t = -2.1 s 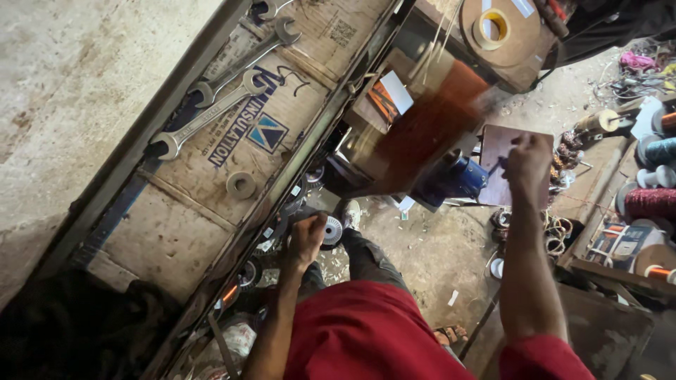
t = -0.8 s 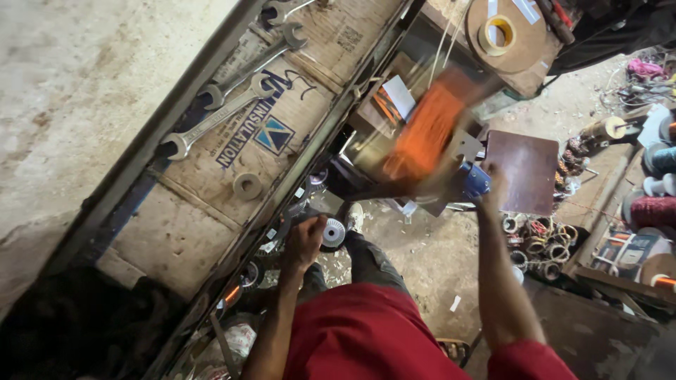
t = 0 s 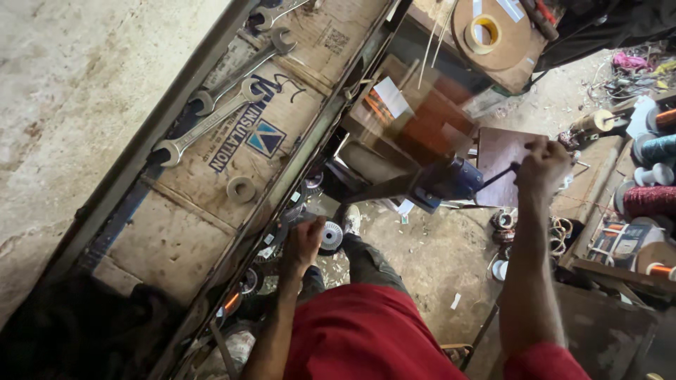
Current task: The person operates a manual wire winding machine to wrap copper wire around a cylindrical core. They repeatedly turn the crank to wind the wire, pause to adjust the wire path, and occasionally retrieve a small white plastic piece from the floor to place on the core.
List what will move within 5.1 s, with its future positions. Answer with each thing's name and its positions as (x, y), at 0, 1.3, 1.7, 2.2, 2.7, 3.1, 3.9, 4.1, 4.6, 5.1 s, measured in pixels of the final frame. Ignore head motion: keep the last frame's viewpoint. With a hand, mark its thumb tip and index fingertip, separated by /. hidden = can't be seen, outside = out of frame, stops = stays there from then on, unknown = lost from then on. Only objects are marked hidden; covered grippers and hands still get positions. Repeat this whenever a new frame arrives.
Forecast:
wooden winding form with copper coil: (431, 125) (420, 126) (420, 128) (419, 127) (429, 121) (422, 130) (425, 127) (428, 126) (422, 135) (445, 128)
dark metal crank handle: (514, 168) hidden (445, 225) (514, 170) (446, 213) (504, 210) (451, 232) (489, 219) (475, 231) (462, 241)
right hand: (540, 140)/(528, 147) (507, 141)/(500, 145) (466, 204)/(464, 203) (550, 142)/(538, 148) (452, 198)/(451, 197) (543, 184)/(531, 184) (473, 211)/(468, 211) (525, 196)/(516, 194) (500, 155)/(495, 160) (489, 209)/(485, 209)

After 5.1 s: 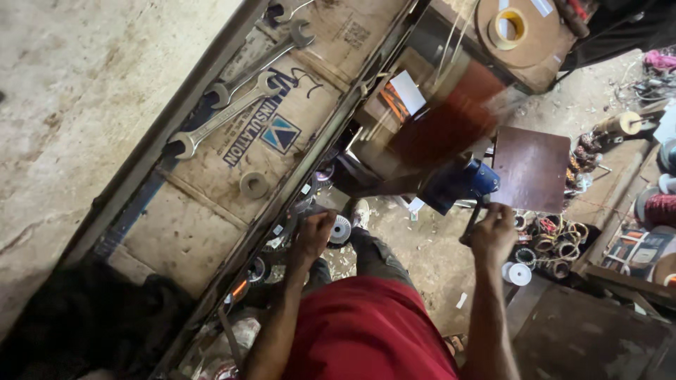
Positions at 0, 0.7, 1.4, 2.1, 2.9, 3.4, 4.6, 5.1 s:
wooden winding form with copper coil: (449, 121) (419, 133) (416, 147) (423, 129) (432, 121) (434, 124) (427, 155) (412, 137)
dark metal crank handle: (467, 236) (516, 170) (516, 170) (516, 170) (516, 170) hidden hidden (452, 214)
left hand: (332, 212)/(329, 226) (331, 209)/(326, 228) (347, 191)/(341, 210) (360, 179)/(360, 188) (349, 184)/(348, 190) (348, 186)/(350, 185) (339, 214)/(341, 222) (307, 245)/(303, 260)
right hand: (495, 204)/(490, 204) (440, 167)/(456, 144) (441, 158)/(447, 152) (442, 152)/(458, 149) (457, 151)/(473, 139) (460, 149)/(474, 139) (420, 220)/(439, 206) (426, 230)/(462, 213)

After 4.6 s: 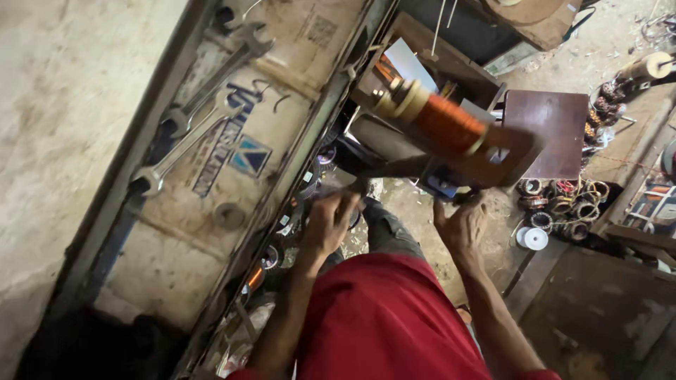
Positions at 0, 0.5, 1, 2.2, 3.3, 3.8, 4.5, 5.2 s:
wooden winding form with copper coil: (449, 129) (432, 109) (431, 110) (433, 117) (426, 137) (435, 117) (425, 122) (428, 128)
dark metal crank handle: hidden (477, 194) (487, 199) hidden (542, 166) stops
left hand: (353, 199)/(355, 207) (319, 232)/(316, 247) (326, 225)/(321, 240) (326, 223)/(323, 240) (330, 217)/(331, 229) (336, 210)/(331, 227) (358, 181)/(354, 206) (347, 175)/(353, 174)
right hand: (441, 201)/(463, 186) (447, 212)/(487, 193) (495, 196)/(493, 205) (474, 163)/(475, 156) (463, 181)/(477, 144) (443, 163)/(460, 138) (449, 150)/(463, 137) (456, 149)/(476, 138)

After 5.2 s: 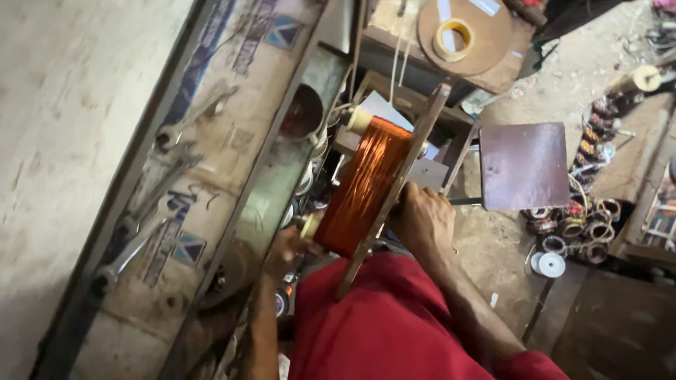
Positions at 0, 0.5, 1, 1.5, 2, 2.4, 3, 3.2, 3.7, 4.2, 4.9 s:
wooden winding form with copper coil: (365, 187) (379, 182) stops
short piece of tie wire: hidden hidden hidden hidden hidden hidden (448, 215) (435, 226) (431, 204) (424, 206) (407, 188)
left hand: (303, 231)/(312, 228) (311, 89)/(296, 82) (300, 89)/(286, 81) (299, 94)/(286, 85) (300, 98)/(289, 89) (318, 137)/(312, 128) (439, 211)/(444, 199) (431, 218)/(437, 206) (423, 217)/(424, 205) (421, 217)/(424, 206) (371, 185)/(372, 181)
right hand: (390, 207)/(408, 194) (444, 137)/(440, 136) (327, 69)/(322, 60) (324, 77)/(320, 67) (367, 46)/(369, 48) (514, 140)/(507, 140) (458, 226)/(449, 225) (443, 239)/(433, 231) (440, 212)/(445, 188) (439, 221)/(431, 200) (471, 215)/(474, 211)

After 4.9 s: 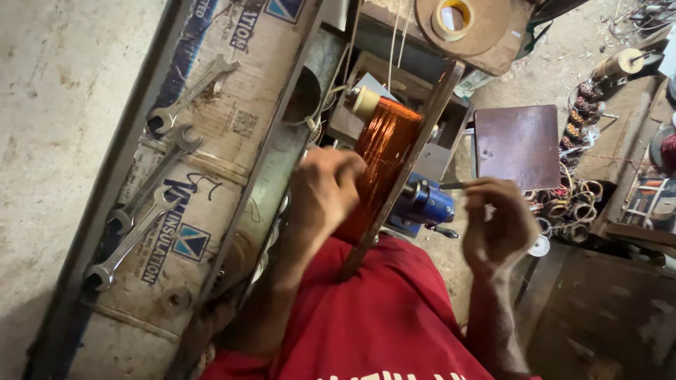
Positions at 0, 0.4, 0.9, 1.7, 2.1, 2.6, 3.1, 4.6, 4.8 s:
short piece of tie wire: (401, 167) (391, 159) (383, 157) (378, 160) (361, 156) (364, 152) (360, 149) (380, 159) hidden
left hand: (363, 167)/(365, 163) (373, 150)/(372, 127) (360, 147)/(363, 126) (356, 156)/(366, 149) (352, 150)/(357, 147) (362, 153)/(365, 145) (355, 149)/(359, 143) (365, 169)/(366, 152) (330, 180)/(328, 156)
right hand: (468, 193)/(471, 188) (462, 171)/(466, 166) (421, 160)/(422, 154) (393, 148)/(391, 142) (368, 155)/(368, 148) (363, 161)/(366, 144) (369, 153)/(368, 144) (388, 147)/(387, 136) (397, 104)/(398, 89)

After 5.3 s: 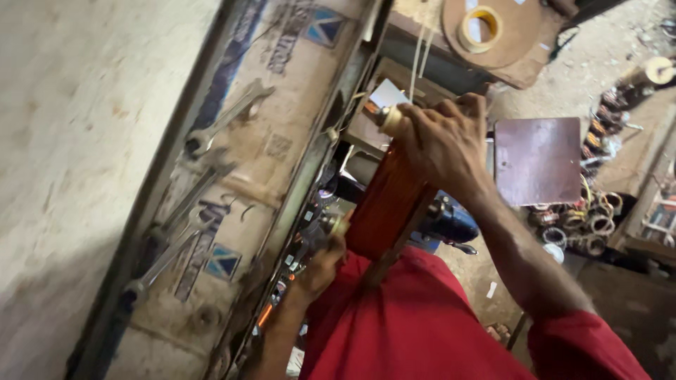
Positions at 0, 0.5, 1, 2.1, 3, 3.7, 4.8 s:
wooden winding form with copper coil: (393, 192) (400, 185) (394, 210) (416, 178) (406, 203) (410, 174) (400, 180)
dark metal crank handle: (464, 248) (464, 248) (464, 248) (443, 256) (485, 267) (470, 201) (497, 202)
left hand: (337, 238)/(348, 238) (344, 253)/(349, 252) (342, 255)/(345, 254) (306, 317)/(309, 325) (309, 299)/(313, 309) (315, 287)/(320, 284) (315, 284)/(318, 291)
right hand: (403, 120)/(401, 108) (409, 120)/(413, 119) (488, 131)/(480, 117) (431, 247)/(472, 236) (517, 234)/(502, 242) (476, 179)/(473, 201) (535, 168)/(522, 179)

